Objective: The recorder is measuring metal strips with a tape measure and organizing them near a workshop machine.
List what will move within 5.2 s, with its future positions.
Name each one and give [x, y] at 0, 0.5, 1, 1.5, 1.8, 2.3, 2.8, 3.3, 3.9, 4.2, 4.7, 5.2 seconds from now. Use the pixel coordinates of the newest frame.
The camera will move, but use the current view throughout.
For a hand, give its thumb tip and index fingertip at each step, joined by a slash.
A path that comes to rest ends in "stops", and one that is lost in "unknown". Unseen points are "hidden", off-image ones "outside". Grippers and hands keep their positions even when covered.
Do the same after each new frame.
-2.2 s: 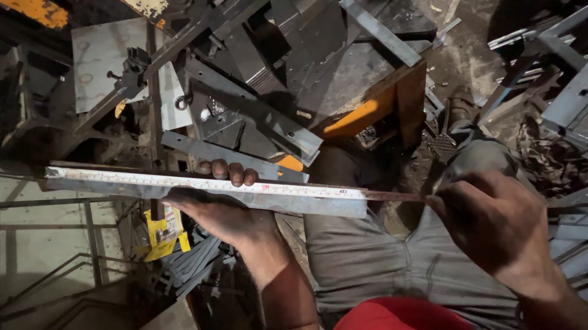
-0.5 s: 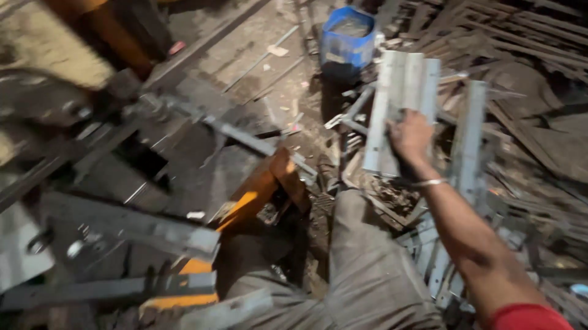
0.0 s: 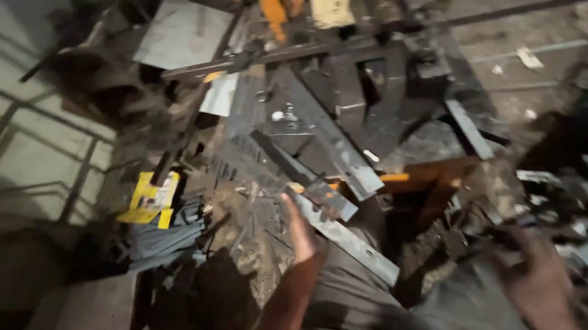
flat slotted metal strip: [317, 220] [281, 222] [298, 212] [239, 129] [265, 64] [273, 44] [269, 59] [270, 62] [267, 62] [269, 63] [268, 65] [278, 69]
flat slotted metal strip: [303, 176] [288, 164] [283, 190] [219, 111] [264, 50] [278, 43] [272, 58] [273, 61] [269, 61] [270, 62] [270, 64] [281, 69]
left hand: [281, 199]/[299, 192] [253, 208]/[282, 196] [271, 208]/[303, 200] [252, 168]/[288, 167] [261, 62]/[287, 74] outside/[284, 6] outside outside outside outside outside outside
right hand: [490, 248]/[502, 235] [318, 201]/[318, 176] [340, 248]/[346, 215] [305, 234]/[318, 192] [294, 157]/[311, 121] [293, 143]/[316, 129] [293, 144]/[319, 128] [294, 145]/[321, 131] [295, 147]/[319, 135] [295, 146]/[320, 136] [297, 147]/[320, 135] [294, 152]/[317, 137]

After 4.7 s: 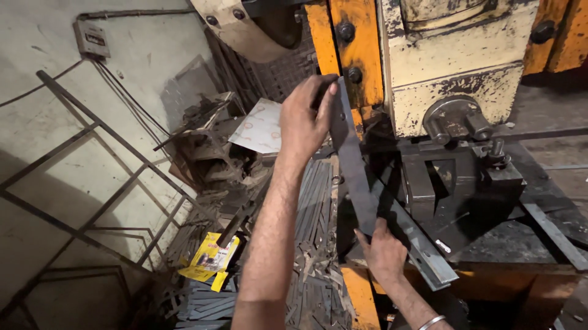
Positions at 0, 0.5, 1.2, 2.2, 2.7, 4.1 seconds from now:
flat slotted metal strip: [350, 160] [355, 164] [355, 193] [353, 162] [343, 144] [343, 163]
flat slotted metal strip: [355, 160] [360, 164] [359, 193] [364, 165] [361, 184] [347, 163]
left hand: [337, 86]/[332, 77] [344, 96]/[335, 88] [360, 145]/[358, 138] [335, 126]/[345, 114] [329, 119]/[341, 106] [328, 124]/[331, 107]
right hand: [357, 231]/[380, 224] [353, 236]/[377, 225] [359, 248]/[364, 236] [358, 247]/[375, 227] [361, 226]/[374, 219] [355, 241]/[365, 225]

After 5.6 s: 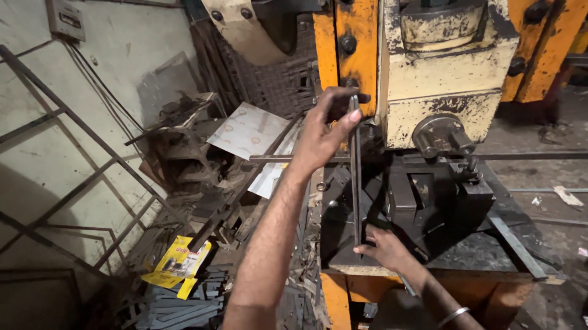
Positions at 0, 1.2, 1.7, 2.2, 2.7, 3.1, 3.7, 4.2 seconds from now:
flat slotted metal strip: [354, 179] [369, 261] [358, 258] [342, 249] [357, 252] [357, 257] stops
flat slotted metal strip: [358, 179] [375, 263] [368, 244] [389, 264] [414, 264] [407, 256] [451, 211] [417, 165]
left hand: [357, 116]/[355, 94] [335, 221]/[349, 228] [340, 219]/[337, 222] [320, 215]/[319, 222] [335, 218]/[323, 224] [408, 291]/[411, 290] [398, 228]/[393, 216] [386, 176]/[370, 168]
right hand: [354, 250]/[357, 230] [404, 319]/[408, 307] [397, 297]/[391, 303] outside outside outside [496, 232]/[481, 199] [482, 170]/[474, 158]

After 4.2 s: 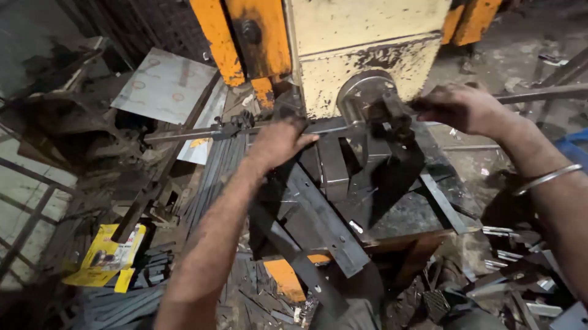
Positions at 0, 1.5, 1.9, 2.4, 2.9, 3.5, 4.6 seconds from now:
flat slotted metal strip: [354, 123] [339, 117] [331, 112] stops
left hand: [318, 142]/[300, 131] [311, 126]/[295, 109] [307, 124]/[291, 108] [307, 125]/[290, 109] [304, 125]/[288, 110] [305, 126]/[289, 111] [297, 122]/[289, 105]
right hand: [426, 123]/[419, 107] [424, 116]/[427, 100] [407, 105]/[407, 92] [406, 109]/[403, 97] [402, 106]/[402, 97] [401, 107]/[399, 102] [402, 108]/[404, 87]

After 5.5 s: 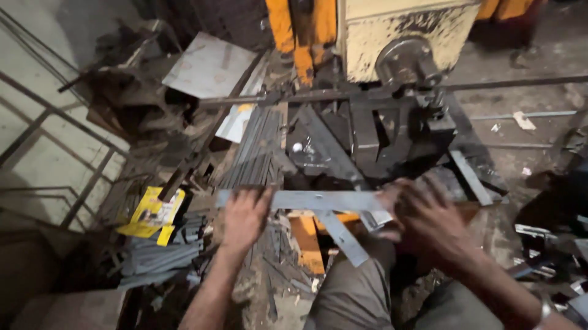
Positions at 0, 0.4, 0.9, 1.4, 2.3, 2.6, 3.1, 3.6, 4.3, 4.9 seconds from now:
flat slotted metal strip: [323, 215] [323, 215] [305, 203] [299, 216] [366, 145] [361, 126] [363, 97] [365, 98] [380, 93] [372, 90]
flat slotted metal strip: [312, 200] [352, 173] [357, 171] [373, 181] stops
left hand: [266, 204]/[272, 182] [314, 178]/[320, 156] [319, 241]/[329, 247] [344, 244]/[353, 241] [306, 158]/[311, 157] [302, 128]/[311, 133] [310, 105]/[314, 108] [317, 99]/[327, 106] [317, 90]/[327, 98] [312, 90]/[324, 96]
right hand: [393, 234]/[390, 193] [405, 190]/[406, 175] [398, 194]/[412, 177] [355, 271]/[352, 230] [449, 164]/[467, 130] [446, 141]/[464, 107] [432, 95]/[443, 76] [434, 105]/[450, 87] [458, 101]/[470, 87] [441, 99]/[454, 79]

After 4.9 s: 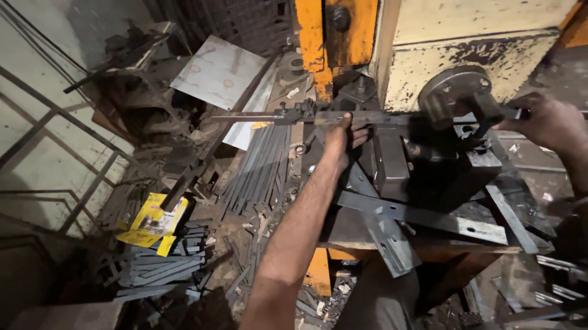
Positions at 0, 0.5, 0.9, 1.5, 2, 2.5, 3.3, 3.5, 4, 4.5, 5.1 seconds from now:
flat slotted metal strip: [415, 118] [404, 125] [392, 129] [392, 128] [392, 129] [391, 129] [384, 129] [391, 131] [348, 204] [386, 231] [396, 210]
left hand: [347, 115]/[360, 121] [341, 124]/[351, 126] [333, 129]/[340, 132] [336, 127]/[341, 130] [334, 128]/[340, 132] [335, 126]/[341, 130] [324, 130]/[337, 133] [317, 139]/[327, 139] [270, 201]/[276, 202] [293, 209]/[304, 212] [315, 189]/[316, 190]
right hand: [493, 132]/[508, 110] [484, 125]/[490, 115] [474, 128]/[477, 120] [475, 130]/[479, 121] [480, 126]/[478, 118] [473, 132]/[477, 123] [466, 131]/[473, 111] [478, 135]/[487, 104] [464, 261]/[473, 227] [452, 275]/[458, 259] [450, 228]/[452, 209]

